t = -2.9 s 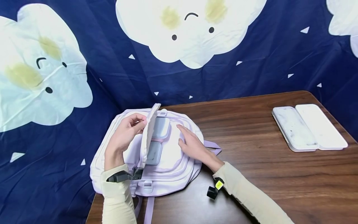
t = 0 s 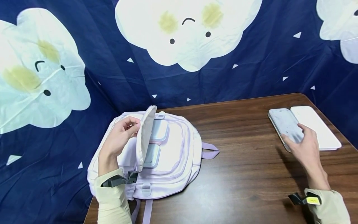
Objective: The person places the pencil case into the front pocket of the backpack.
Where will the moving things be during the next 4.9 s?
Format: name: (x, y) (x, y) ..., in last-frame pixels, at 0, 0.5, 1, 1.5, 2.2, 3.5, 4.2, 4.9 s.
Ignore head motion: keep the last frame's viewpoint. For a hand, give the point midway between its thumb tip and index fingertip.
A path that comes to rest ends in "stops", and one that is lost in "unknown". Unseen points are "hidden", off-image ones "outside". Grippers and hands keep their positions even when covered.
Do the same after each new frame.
pale grey patterned pencil case: (288, 128) (290, 130) (289, 130) (289, 129) (289, 127) (286, 121) (282, 118) (265, 117)
right hand: (289, 130) (297, 138) (295, 143) (291, 142) (294, 139) (295, 132) (289, 132) (274, 131)

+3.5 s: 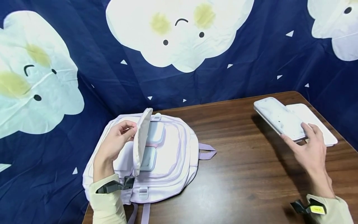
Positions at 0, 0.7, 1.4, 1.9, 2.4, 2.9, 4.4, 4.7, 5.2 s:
pale grey patterned pencil case: (280, 119) (273, 118) (258, 117) (238, 122) (222, 128) (199, 139) (163, 157) (158, 155) (154, 153)
right hand: (290, 130) (284, 130) (269, 130) (252, 134) (237, 139) (213, 145) (177, 158) (165, 155) (154, 153)

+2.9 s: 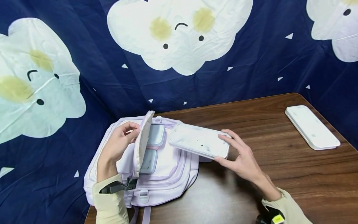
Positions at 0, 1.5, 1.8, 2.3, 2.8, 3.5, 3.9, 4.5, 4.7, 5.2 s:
pale grey patterned pencil case: (199, 141) (164, 160) (158, 158) (154, 156) (154, 156) (153, 159) (152, 160) (151, 156) stops
right hand: (213, 148) (177, 161) (166, 157) (155, 155) (164, 163) (157, 160) (153, 160) (155, 160) (165, 153) (224, 129)

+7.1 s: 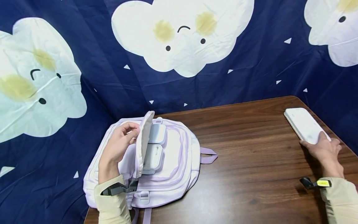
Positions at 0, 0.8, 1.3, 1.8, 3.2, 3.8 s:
white pencil case: (307, 127) (297, 117) (269, 110) (222, 122) (166, 140) hidden
left hand: (135, 130) (136, 130) (136, 130) (137, 129) (152, 128) (158, 128)
right hand: (310, 139) (301, 127) (278, 120) (232, 130) (165, 141) (166, 154)

